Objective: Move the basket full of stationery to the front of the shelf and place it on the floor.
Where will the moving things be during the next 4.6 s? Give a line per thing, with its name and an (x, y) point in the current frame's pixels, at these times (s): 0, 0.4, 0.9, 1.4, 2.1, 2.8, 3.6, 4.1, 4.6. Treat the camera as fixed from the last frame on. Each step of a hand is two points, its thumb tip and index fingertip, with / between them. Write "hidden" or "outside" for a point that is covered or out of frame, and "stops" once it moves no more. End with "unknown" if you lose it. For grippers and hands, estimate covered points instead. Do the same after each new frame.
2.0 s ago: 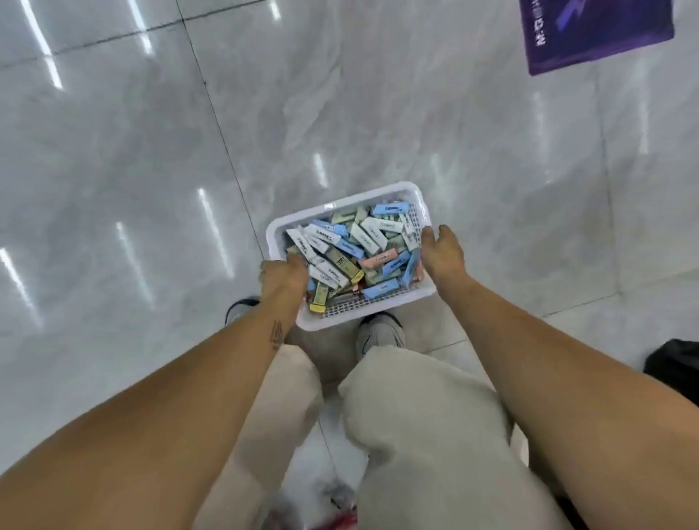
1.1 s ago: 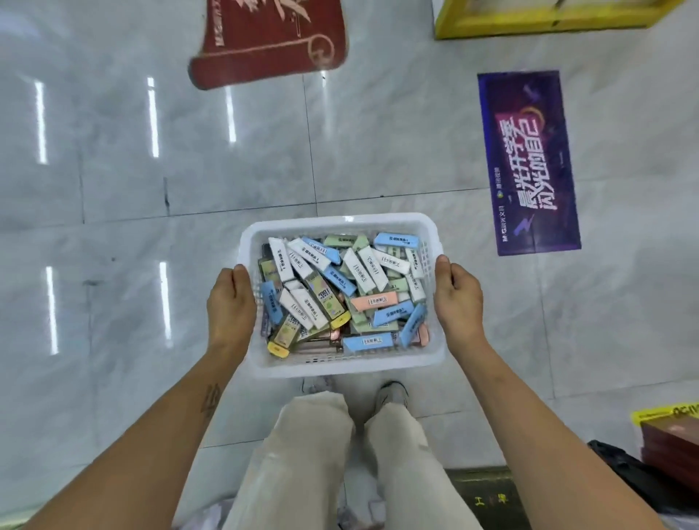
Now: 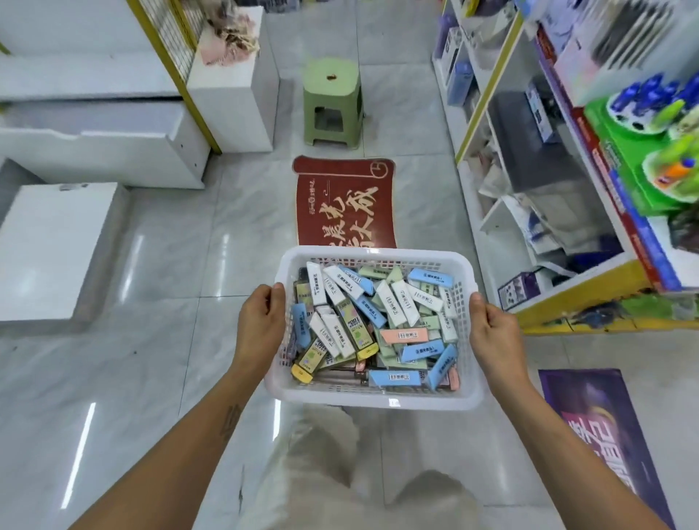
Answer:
white plastic basket of stationery: (377, 327) (375, 131) outside outside outside (427, 15) (421, 54) (423, 84) (412, 107)
left hand: (277, 285)/(279, 311) (302, 98)/(302, 120) outside outside outside (432, 7)/(425, 6) (430, 30)/(425, 36) (426, 69)/(425, 71) (411, 94)/(411, 96)
right hand: (474, 295)/(465, 330) (460, 117)/(448, 152) outside/(454, 14) outside outside (444, 45)/(431, 42) (441, 73)/(431, 83) (440, 106)/(432, 113) (421, 132)/(415, 134)

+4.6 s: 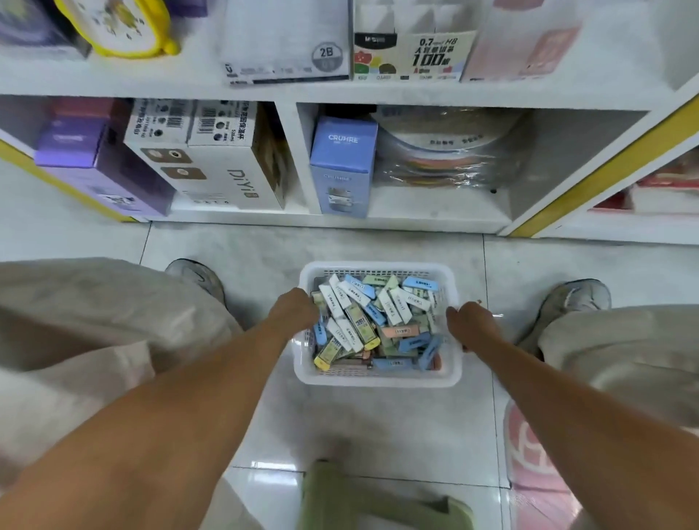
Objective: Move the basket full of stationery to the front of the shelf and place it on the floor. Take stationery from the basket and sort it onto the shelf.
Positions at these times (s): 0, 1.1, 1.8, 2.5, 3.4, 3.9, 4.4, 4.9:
white plastic basket of stationery: (378, 323) (376, 303) stops
bunch of pencil lead cases and erasers: hidden hidden (378, 316) (389, 310) (398, 149) outside outside outside
pink-capped pencil lead case: hidden hidden hidden hidden (436, 154) outside outside outside
yellow-capped pencil lead case: hidden hidden hidden hidden (393, 134) outside outside outside
left hand: (311, 314)/(308, 315) (364, 343)/(361, 289) (353, 332)/(363, 307) (364, 318)/(374, 311) (425, 121)/(435, 95) outside outside outside
right hand: (453, 310)/(459, 329) (402, 334)/(404, 299) (403, 349)/(403, 296) (422, 328)/(415, 284) (440, 142)/(437, 92) outside outside outside

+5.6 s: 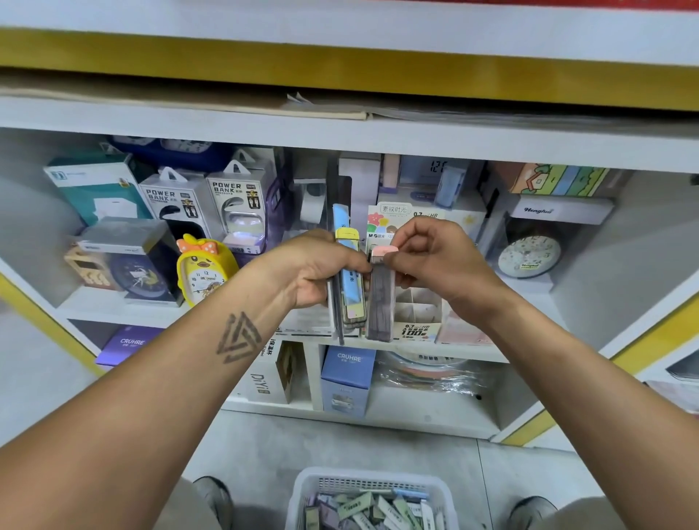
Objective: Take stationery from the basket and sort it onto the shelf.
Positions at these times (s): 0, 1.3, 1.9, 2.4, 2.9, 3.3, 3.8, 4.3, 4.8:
bunch of pencil lead cases and erasers: (347, 275) (337, 275) (339, 277) (374, 289) (392, 283) (374, 278) (374, 285) (353, 276) (339, 276)
pink-capped pencil lead case: (381, 293) (406, 255) (393, 271) (396, 270) stops
yellow-capped pencil lead case: (351, 278) (341, 272) (343, 274) (379, 286) (419, 262) (436, 249) (424, 269) stops
white-capped pencil lead case: hidden hidden hidden hidden hidden (385, 292) (384, 289) (398, 269) (393, 255)
left hand: (367, 275)/(368, 260) (354, 267)/(351, 256) (357, 271)/(355, 263) (398, 284)/(405, 275) (409, 265)/(418, 257) (385, 262)/(391, 258) (390, 271)/(394, 258) (371, 259)/(375, 257) (358, 259)/(357, 260)
right hand: (386, 259)/(395, 252) (410, 236)/(412, 235) (407, 267)/(383, 257) (384, 248)/(387, 253) (442, 231)/(438, 237) (451, 232)/(452, 223) (431, 242)/(425, 238) (415, 233)/(421, 233) (410, 239)/(411, 231)

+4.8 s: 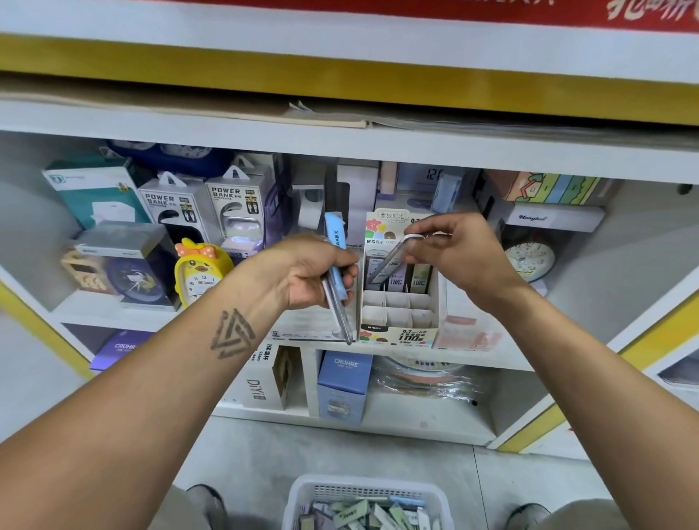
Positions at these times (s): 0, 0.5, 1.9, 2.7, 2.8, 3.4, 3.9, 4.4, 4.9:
bunch of pencil lead cases and erasers: (337, 280) (341, 294) (252, 291) (224, 291) (229, 290) (297, 259) (285, 249) (260, 286) (232, 287)
white-capped pencil lead case: (391, 260) (379, 270) hidden (365, 270) stops
blue eraser: (335, 232) (348, 244) (314, 289) (285, 307) (282, 316) stops
white eraser: hidden hidden hidden hidden hidden (302, 280) (342, 273) (320, 294) (303, 310)
blue eraser: (339, 283) (342, 293) (253, 274) (223, 273) (226, 272) (295, 244) (274, 228) (261, 268) (237, 261)
white-capped pencil lead case: hidden hidden hidden hidden hidden hidden (291, 262) (260, 298) (229, 309)
left hand: (356, 263)/(356, 264) (367, 275)/(364, 274) (263, 260)/(272, 252) (235, 260)/(245, 250) (236, 259)/(247, 247) (300, 218)/(309, 208) (288, 210)/(293, 199) (273, 253)/(279, 245) (239, 261)/(256, 258)
right hand: (408, 244)/(409, 236) (391, 252)/(388, 253) (328, 280)/(321, 270) (289, 295)/(282, 292) (285, 304)/(273, 300) (306, 281)/(299, 283) (359, 286)/(352, 275) (336, 280)/(330, 272) (309, 297)/(301, 295)

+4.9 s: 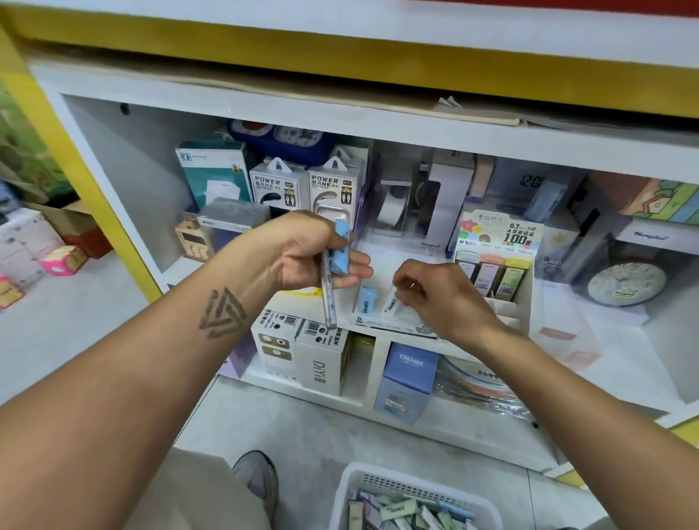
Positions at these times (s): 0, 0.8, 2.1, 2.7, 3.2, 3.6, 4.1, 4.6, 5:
blue eraser: (341, 247) (429, 256) (408, 294) (375, 279) (371, 285) stops
white-capped pencil lead case: (329, 291) (361, 302) (334, 274) (335, 269) (327, 267) (333, 268) (424, 279) (487, 263) (461, 274)
left hand: (343, 247)/(358, 246) (426, 257)/(424, 271) (347, 232)/(363, 238) (334, 247)/(349, 226) (322, 248)/(329, 230) (332, 246)/(337, 226) (440, 260)/(446, 241) (450, 296)/(440, 289) (434, 318)/(440, 301)
right hand: (399, 290)/(392, 287) (440, 249)/(437, 252) (422, 286)/(413, 277) (384, 274)/(380, 266) (379, 273)/(372, 273) (379, 274)/(360, 270) (458, 267)/(449, 245) (510, 248)/(512, 234) (499, 273)/(472, 250)

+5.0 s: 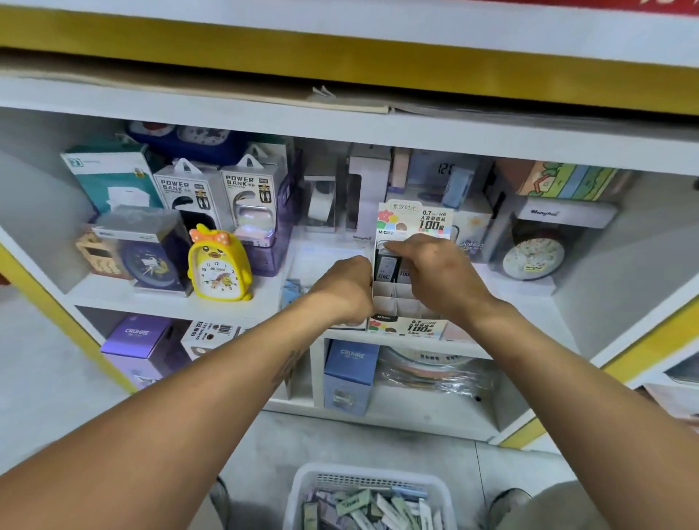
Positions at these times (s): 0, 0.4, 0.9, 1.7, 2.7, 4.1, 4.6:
left hand: (357, 309)/(364, 292) (371, 378)/(369, 382) outside outside outside/(388, 516) outside/(388, 520) outside/(385, 516)
right hand: (415, 258)/(389, 239) (416, 366)/(397, 365) outside outside outside outside/(405, 529) outside/(411, 509)

